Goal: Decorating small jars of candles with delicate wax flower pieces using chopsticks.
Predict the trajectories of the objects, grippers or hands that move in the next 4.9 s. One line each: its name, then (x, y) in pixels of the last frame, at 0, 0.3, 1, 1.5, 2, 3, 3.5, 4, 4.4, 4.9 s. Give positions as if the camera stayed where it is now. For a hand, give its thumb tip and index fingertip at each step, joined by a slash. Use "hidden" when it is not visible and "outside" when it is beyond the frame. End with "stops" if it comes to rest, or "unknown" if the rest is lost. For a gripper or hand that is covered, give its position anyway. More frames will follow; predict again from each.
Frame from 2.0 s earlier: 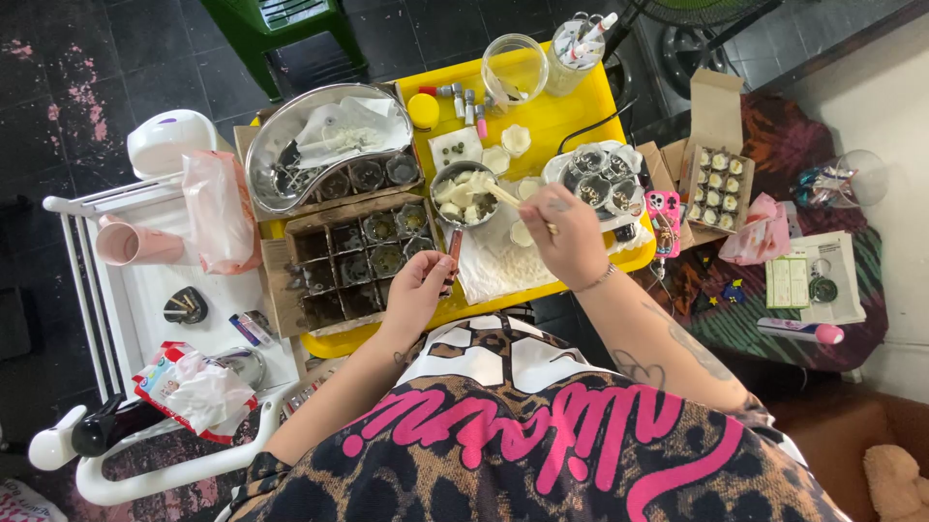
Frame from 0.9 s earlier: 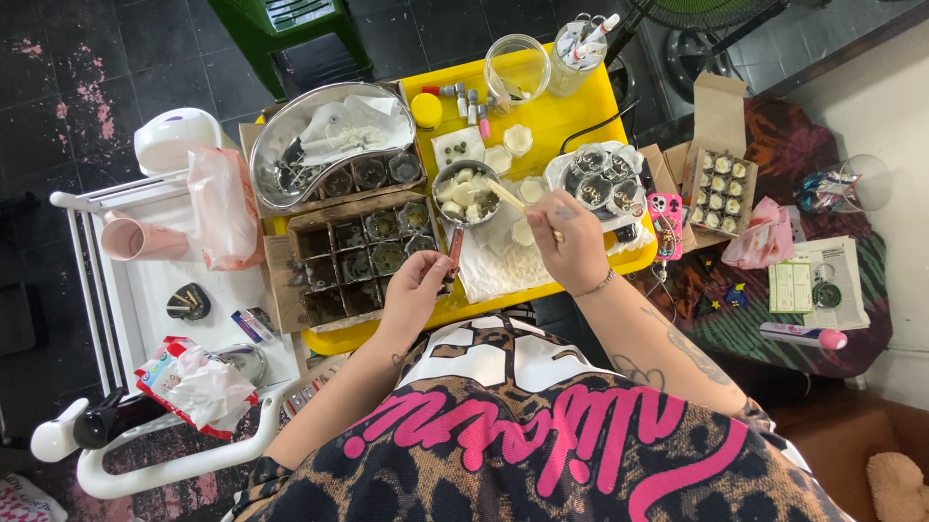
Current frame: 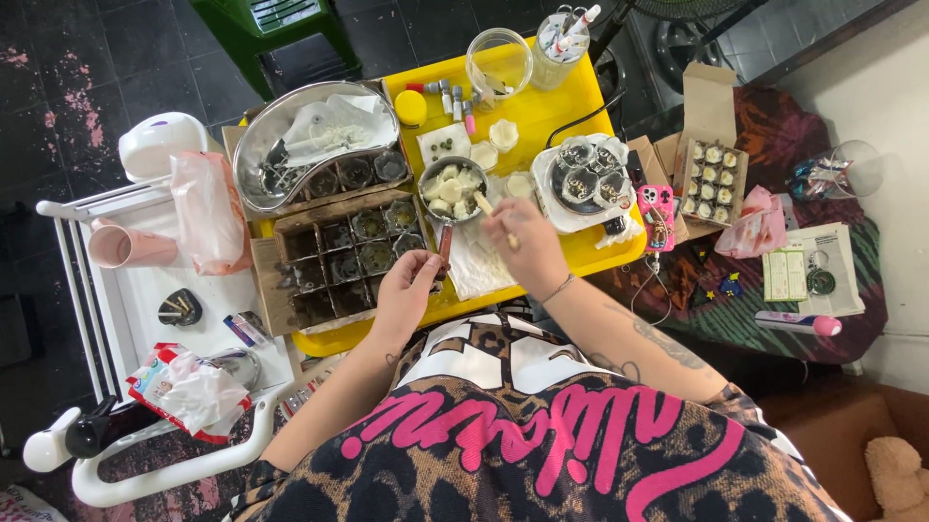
wooden chopsticks: (496, 220) (505, 234) (505, 234) (505, 234) (505, 234) (505, 234) (505, 234) (505, 234) (542, 212) (573, 211)
crumpled white tissue: (621, 235) (621, 235) (595, 278) (578, 308) (571, 324) (596, 266) (620, 248) (640, 244) stops
left hand: (434, 261)/(440, 262) (430, 259)/(437, 260) (424, 254)/(429, 243) (569, 299)/(573, 268) (566, 312)/(568, 313) (540, 314)/(549, 293) (491, 312)/(502, 300) (472, 301)/(481, 290) (464, 294)/(469, 288) (474, 280)/(475, 261)
right hand: (485, 227)/(492, 231) (485, 278)/(489, 238) (602, 240)/(620, 235) (579, 324)/(593, 297) (569, 318)/(579, 313) (599, 270)/(611, 269) (614, 252)/(626, 243) (572, 276)/(591, 252) (519, 230)/(522, 218) (592, 205)/(576, 226)

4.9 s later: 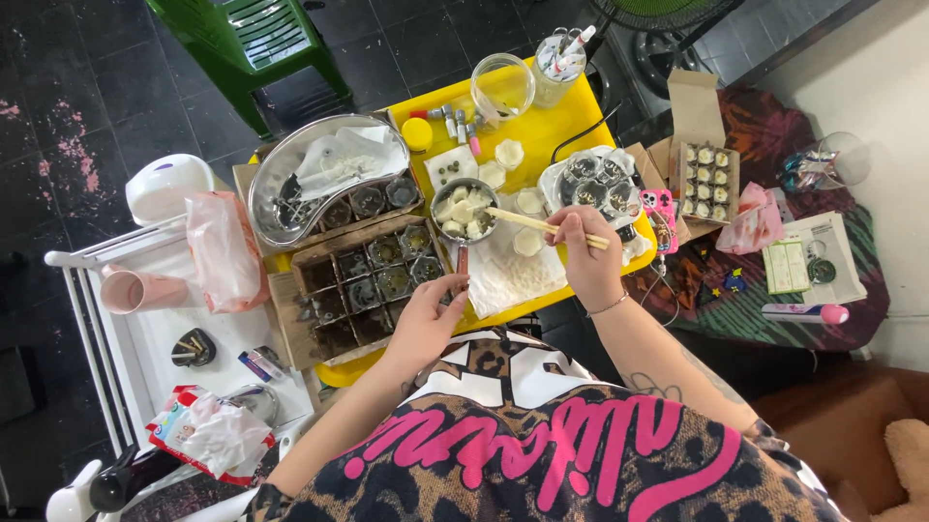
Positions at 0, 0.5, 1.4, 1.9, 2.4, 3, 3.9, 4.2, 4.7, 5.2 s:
wooden chopsticks: (547, 228) (491, 254) (503, 229) (539, 263) (523, 249) (534, 245) (662, 248) (724, 246) (788, 238) (781, 238)
left hand: (464, 298)/(463, 279) (456, 293)/(460, 280) (453, 289)/(459, 275) (455, 290)/(460, 276) (450, 291)/(456, 277) (448, 295)/(451, 274) (510, 217)/(507, 200) (606, 193)/(632, 167) (589, 198)/(612, 182) (592, 195)/(614, 177)
right hand: (571, 216)/(558, 237) (499, 285)/(491, 271) (523, 238)/(516, 225) (560, 278)/(550, 265) (553, 253)/(543, 244) (567, 243)/(548, 244) (633, 272)/(613, 272) (634, 277)/(616, 278) (656, 275)/(639, 279) (657, 277)/(640, 281)

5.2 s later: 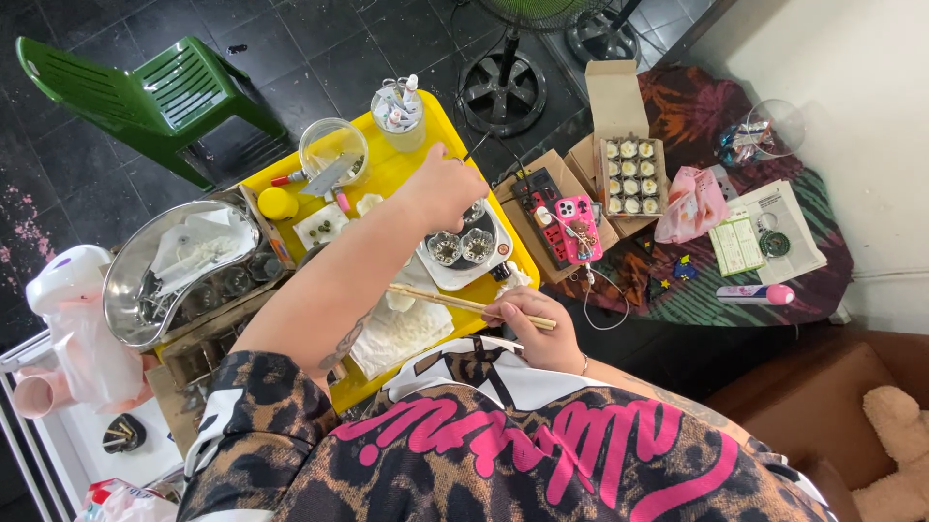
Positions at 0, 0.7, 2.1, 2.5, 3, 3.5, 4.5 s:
wooden chopsticks: (472, 306) (468, 298) (416, 341) (384, 334) (382, 335) (382, 325) (376, 333)
left hand: (453, 224)/(473, 201) (337, 380)/(351, 329) (398, 355)/(350, 337) (396, 353)/(362, 335) (397, 355)/(368, 331) (401, 351)/(366, 328) (402, 360)/(365, 334)
right hand: (505, 308)/(492, 314) (506, 297)/(491, 304) (429, 317)/(438, 334) (372, 314)/(392, 326) (370, 311)/(394, 326) (378, 295)/(394, 319) (365, 311)/(390, 330)

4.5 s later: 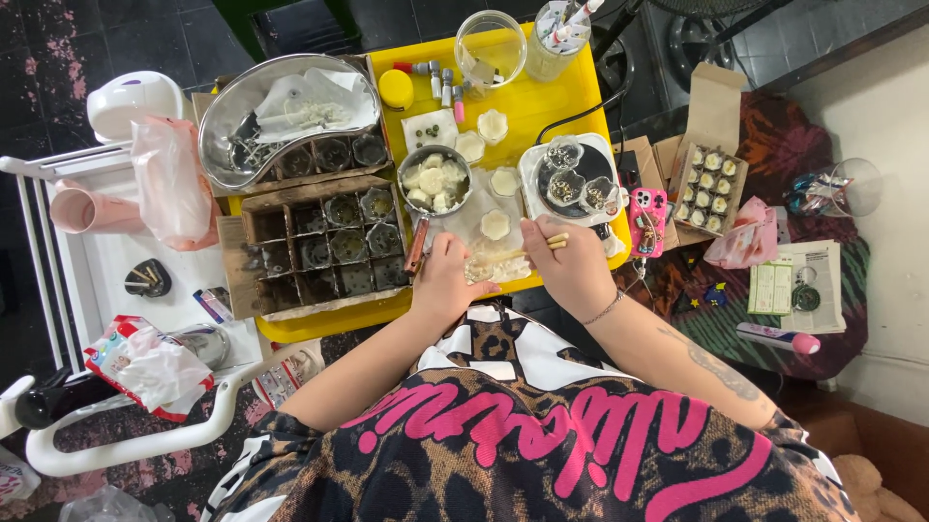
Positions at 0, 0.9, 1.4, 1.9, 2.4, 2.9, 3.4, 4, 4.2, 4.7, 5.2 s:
wooden chopsticks: (521, 251) (482, 250) (459, 250) (444, 250) (449, 250) (438, 251) (436, 253) (438, 248) (447, 249) (484, 253) (520, 258)
small jar filled with white wax: (495, 225) (495, 225) (500, 222) (499, 214) (537, 203) (616, 139) (592, 155) (592, 149) stops
left hand: (497, 291)/(465, 256) (480, 293)/(467, 247) (467, 238)/(473, 226) (449, 242)/(455, 229) (450, 239)/(455, 228) (438, 241)/(445, 230) (436, 241)/(443, 230) (439, 237)/(447, 226) (453, 237)/(459, 226) (504, 277)/(515, 258) (479, 285)/(460, 241)
right hand: (523, 225)/(532, 253) (482, 272)/(498, 263) (519, 246)/(501, 225) (511, 230)/(493, 212) (538, 235)/(542, 199) (619, 159)/(614, 118) (605, 176)/(584, 141) (621, 164)/(589, 114) (668, 132)/(628, 83) (490, 286)/(483, 252) (516, 254)/(518, 261)

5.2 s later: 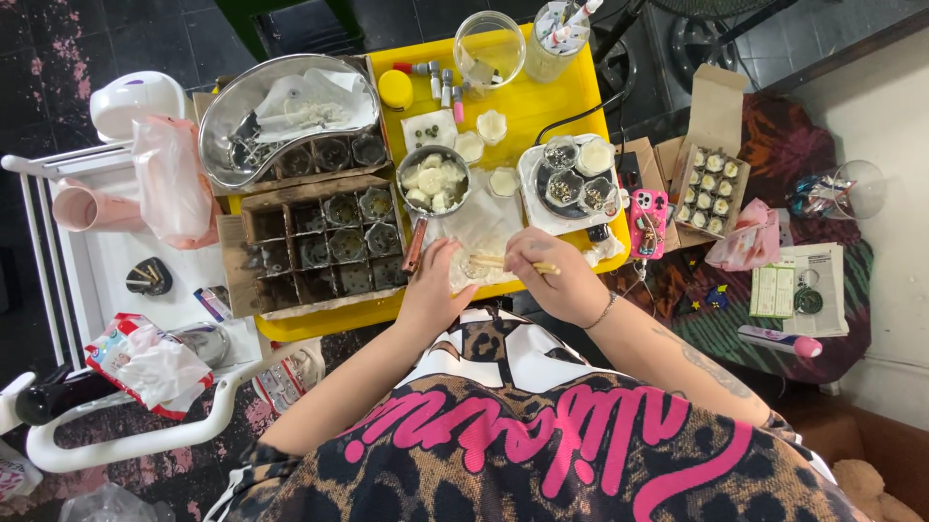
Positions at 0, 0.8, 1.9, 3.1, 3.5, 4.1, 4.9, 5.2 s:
wooden chopsticks: (514, 264) (528, 250) (531, 252) (533, 248) (538, 248) (540, 248) (525, 253) (523, 252)
small clear glass candle jar: (470, 268) (476, 265) (482, 262) (492, 262) (493, 263) (493, 264) (470, 266) (475, 268)
left hand: (474, 290)/(456, 246) (489, 280)/(466, 250) (494, 280)/(478, 247) (501, 274)/(490, 243) (501, 275)/(491, 243) (499, 273)/(491, 243) (479, 282)/(467, 244) (494, 282)/(463, 244)
right hand: (510, 260)/(512, 267) (534, 222)/(530, 241) (538, 225)/(534, 244) (543, 229)/(538, 241) (550, 227)/(545, 240) (551, 227)/(547, 241) (530, 238)/(528, 250) (526, 239)/(523, 249)

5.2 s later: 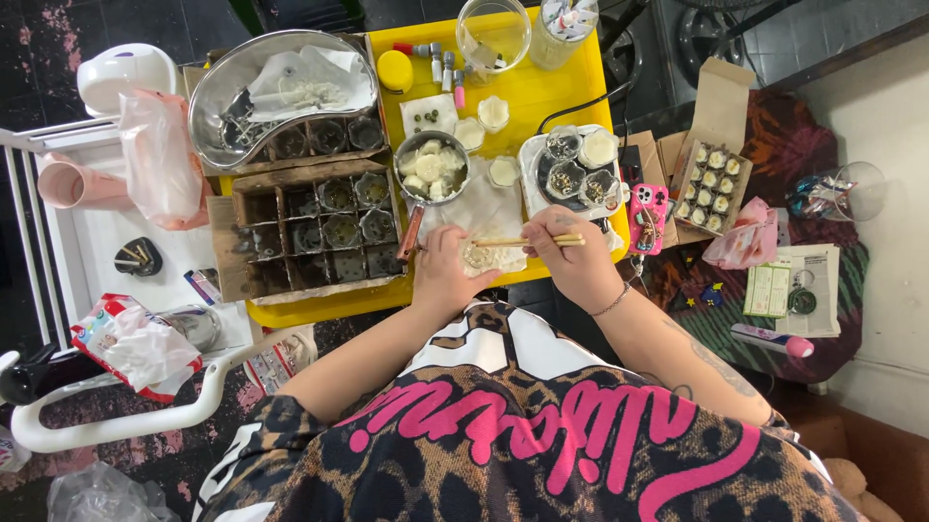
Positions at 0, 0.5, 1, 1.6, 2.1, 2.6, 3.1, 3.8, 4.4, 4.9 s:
wooden chopsticks: (527, 242) (554, 237) (576, 237) (551, 237) (541, 240) (553, 240) (558, 242) (562, 238) (573, 233) (476, 189)
small clear glass candle jar: (478, 257) (480, 254) (488, 261) (488, 250) (488, 246) (492, 242) (493, 243) (488, 244) (488, 248) (406, 196)
left hand: (495, 272)/(466, 233) (492, 270)/(475, 236) (498, 278)/(484, 242) (502, 264)/(495, 234) (502, 263)/(481, 225) (498, 259)/(488, 217) (505, 258)/(490, 226) (498, 254)/(485, 224) (500, 259)/(481, 227) (408, 215)/(387, 183)
right hand: (531, 228)/(527, 239) (570, 218)/(560, 230) (599, 212)/(584, 232) (558, 219)/(551, 234) (548, 226)/(543, 237) (563, 227)/(555, 241) (568, 228)/(562, 243) (577, 222)/(565, 237) (593, 213)/(581, 232) (498, 181)/(487, 194)

